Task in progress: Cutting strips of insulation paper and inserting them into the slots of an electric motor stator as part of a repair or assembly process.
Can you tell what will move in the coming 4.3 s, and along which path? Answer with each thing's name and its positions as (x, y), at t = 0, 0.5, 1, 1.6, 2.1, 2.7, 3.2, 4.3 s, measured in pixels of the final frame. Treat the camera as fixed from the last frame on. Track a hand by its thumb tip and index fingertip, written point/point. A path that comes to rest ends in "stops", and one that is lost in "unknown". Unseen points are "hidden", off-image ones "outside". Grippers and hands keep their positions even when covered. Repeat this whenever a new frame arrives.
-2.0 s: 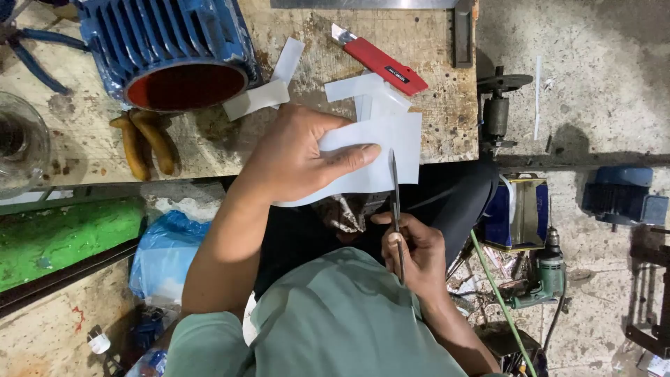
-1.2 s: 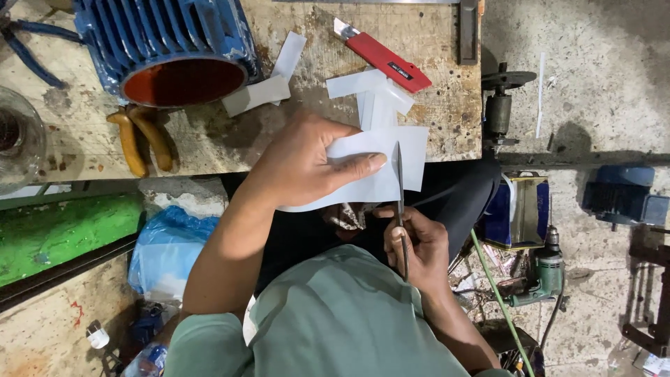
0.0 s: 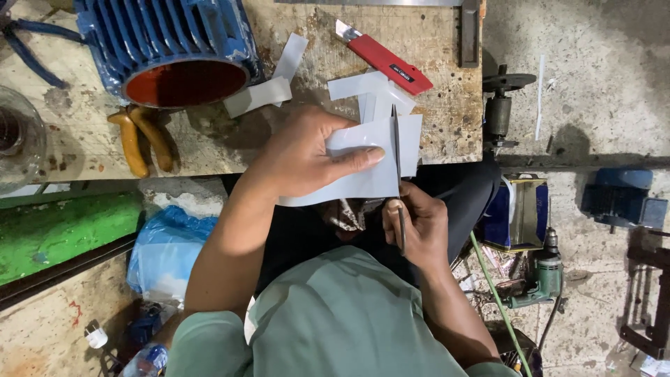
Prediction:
white insulation paper sheet: (358, 165) (352, 156) (372, 153) (364, 138) (368, 159) (368, 158) (368, 157) (369, 149)
large metal scissors: (399, 182) (396, 163) (459, 158) (405, 218) (406, 235) (404, 235) (403, 232) (405, 208)
left hand: (371, 156)/(362, 160) (369, 145)/(361, 146) (389, 157)/(378, 132) (378, 127)/(374, 125) (382, 154)/(360, 161) (381, 151)/(362, 153) (382, 151)/(364, 152) (387, 141)/(334, 147)
right hand: (393, 199)/(379, 201) (391, 184)/(377, 192) (415, 171)/(417, 172) (395, 233)/(382, 230) (403, 252)/(383, 254) (401, 252)/(381, 252) (400, 250)/(380, 249) (398, 227)/(379, 221)

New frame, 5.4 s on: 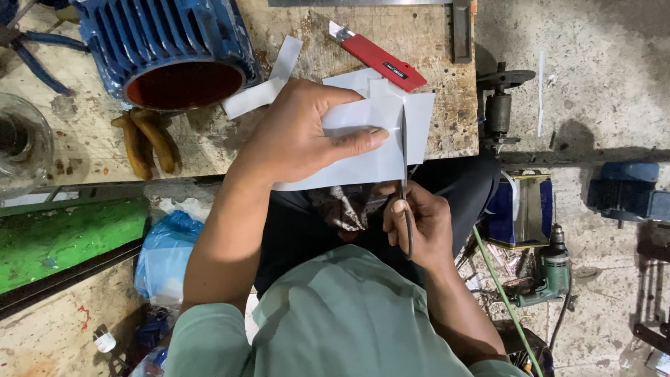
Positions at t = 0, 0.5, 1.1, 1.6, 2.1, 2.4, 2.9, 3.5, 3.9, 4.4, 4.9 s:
white insulation paper sheet: (361, 147) (361, 152) (355, 153) (357, 125) (384, 138) (367, 118) (361, 104) (372, 115) (371, 115) (373, 121) (377, 129)
large metal scissors: (404, 183) (405, 176) (398, 168) (448, 134) (467, 135) (465, 140) (409, 207) (404, 209) stops
left hand: (383, 139)/(367, 117) (386, 144)/(370, 121) (384, 148)/(331, 151) (387, 127)/(375, 63) (395, 173)/(385, 89) (370, 136)/(358, 86) (369, 127)/(359, 100) (376, 138)/(370, 112) (375, 140)/(372, 105) (378, 143)/(366, 132) (385, 151)/(379, 130)
right hand: (395, 200)/(380, 195) (394, 193)/(389, 211) (388, 184)/(384, 198) (404, 150)/(416, 151) (408, 160)/(418, 160) (413, 161)/(417, 156) (403, 225)/(385, 212) (401, 228)/(382, 227) (398, 230)/(380, 228) (396, 233)/(379, 224) (394, 226)/(376, 219)

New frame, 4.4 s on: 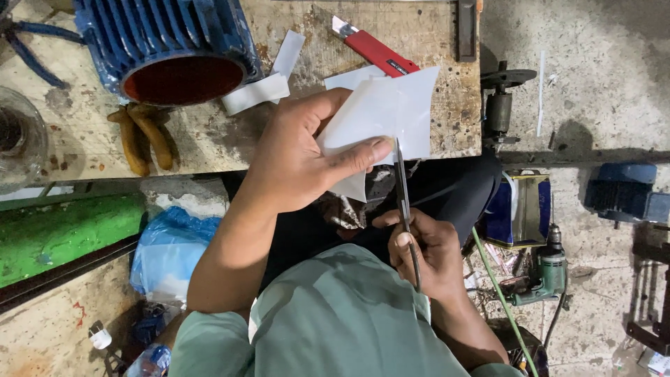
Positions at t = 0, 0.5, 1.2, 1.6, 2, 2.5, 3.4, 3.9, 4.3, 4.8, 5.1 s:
white insulation paper sheet: (379, 121) (382, 129) (382, 120) (383, 129) (384, 144) (377, 153) (366, 150) (360, 144) (354, 137) (323, 121) (309, 141)
large metal scissors: (404, 212) (405, 206) (406, 204) (407, 204) (408, 202) (404, 197) (398, 176) (393, 166) (385, 152) (424, 122) (446, 55)
left hand: (384, 144)/(371, 133) (390, 152)/(385, 130) (382, 128)/(351, 145) (386, 137)/(348, 154) (386, 149)/(365, 157) (383, 156)/(366, 164) (379, 151)/(366, 159) (376, 144)/(370, 147) (374, 137)/(366, 131) (310, 102)/(329, 86) (270, 119)/(279, 117)
right hand: (399, 234)/(380, 225) (397, 228)/(378, 219) (397, 226)/(379, 215) (396, 226)/(379, 216) (399, 225)/(378, 213) (394, 219)/(375, 210) (387, 199)/(382, 216) (381, 186)/(378, 199) (379, 168)/(363, 180) (408, 149)/(418, 135) (435, 76)/(456, 69)

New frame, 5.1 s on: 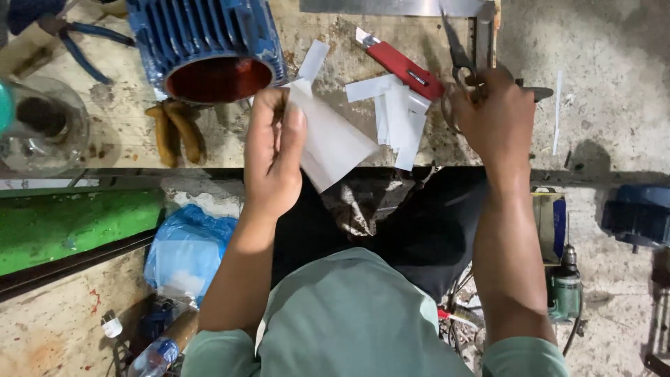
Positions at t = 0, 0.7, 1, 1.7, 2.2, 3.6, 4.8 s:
white insulation paper sheet: (330, 138) (109, 17) stops
large metal scissors: (462, 68) (443, 73) (458, 78) stops
bunch of white paper strips: (396, 113) (396, 113) (396, 113) (392, 101) (391, 106) (364, 106) (348, 126)
left hand: (297, 114)/(304, 114) (62, 51)/(26, 19) (353, 134)/(360, 114) (366, 156)/(381, 102) (370, 143)/(357, 96) (356, 79)/(340, 62) (315, 85)/(332, 84)
right hand: (450, 87)/(471, 81) (443, 97)/(451, 84) (404, 138)/(433, 118) (387, 131)/(410, 97) (395, 130)/(405, 111) (391, 105)/(376, 106) (383, 168)/(383, 144)

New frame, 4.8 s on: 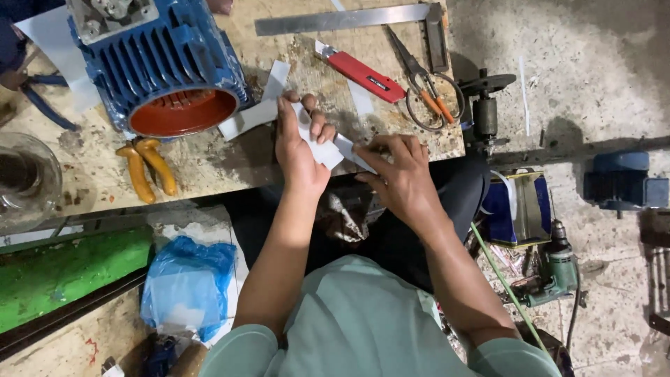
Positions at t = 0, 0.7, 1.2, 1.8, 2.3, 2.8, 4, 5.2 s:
bunch of white paper strips: (319, 138) (339, 148) (335, 134) (350, 147) (282, 146) (236, 141) (307, 112) (297, 96)
left hand: (281, 104)/(297, 100) (324, 105)/(333, 97) (324, 109)/(352, 95) (343, 123)/(369, 101) (265, 150)/(297, 110) (201, 135)/(256, 117) (276, 84)/(304, 57) (296, 110)/(288, 75)
right hand: (359, 173)/(355, 151) (364, 185)/(355, 160) (322, 193)/(338, 124) (340, 187)/(352, 150) (337, 104)/(328, 91) (275, 114)/(274, 104) (321, 128)/(329, 108) (369, 93)/(369, 75)

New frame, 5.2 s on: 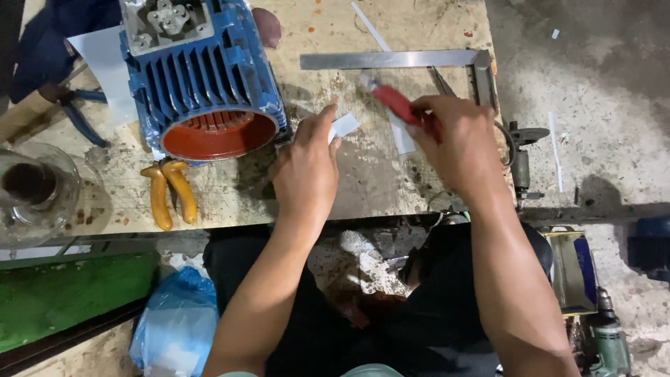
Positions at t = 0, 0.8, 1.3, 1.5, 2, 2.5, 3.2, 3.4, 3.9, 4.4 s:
large metal scissors: (448, 92) (448, 92) (448, 92) (448, 92) (448, 92) (448, 92) (448, 92) (448, 92) (424, 54) (468, 65)
bunch of white paper strips: (337, 129) (341, 141) (370, 143) (362, 146) (49, 144) (83, 27) (244, 51) (248, 52) (277, 57) (321, 54)
red utility knife: (403, 107) (424, 95) (424, 95) (424, 95) (424, 95) (424, 95) (424, 95) (424, 95) (412, 60) (359, 13)
blue finned motor stator housing: (201, 80) (201, 80) (201, 80) (201, 80) (201, 80) (198, 74) (332, 97) (332, 97) (355, 103) (410, 104)
steel try square: (427, 59) (427, 59) (427, 59) (427, 59) (427, 59) (427, 59) (427, 59) (427, 59) (409, 21) (374, 8)
left hand: (333, 144)/(330, 107) (357, 134)/(346, 123) (382, 139)/(376, 127) (376, 143)/(370, 133) (62, 130)/(55, 138) (90, 9)/(105, 48) (256, 39)/(271, 39) (261, 38)/(276, 48) (299, 39)/(310, 38) (339, 37)/(345, 20)
right hand: (410, 132)/(412, 114) (383, 238)/(376, 175) (413, 162)/(409, 156) (381, 172)/(380, 161) (372, 188)/(366, 166) (281, 154)/(293, 86) (402, 159)/(413, 118) (445, 141)/(456, 97) (422, 87)/(434, 54) (510, 62)/(491, 52)

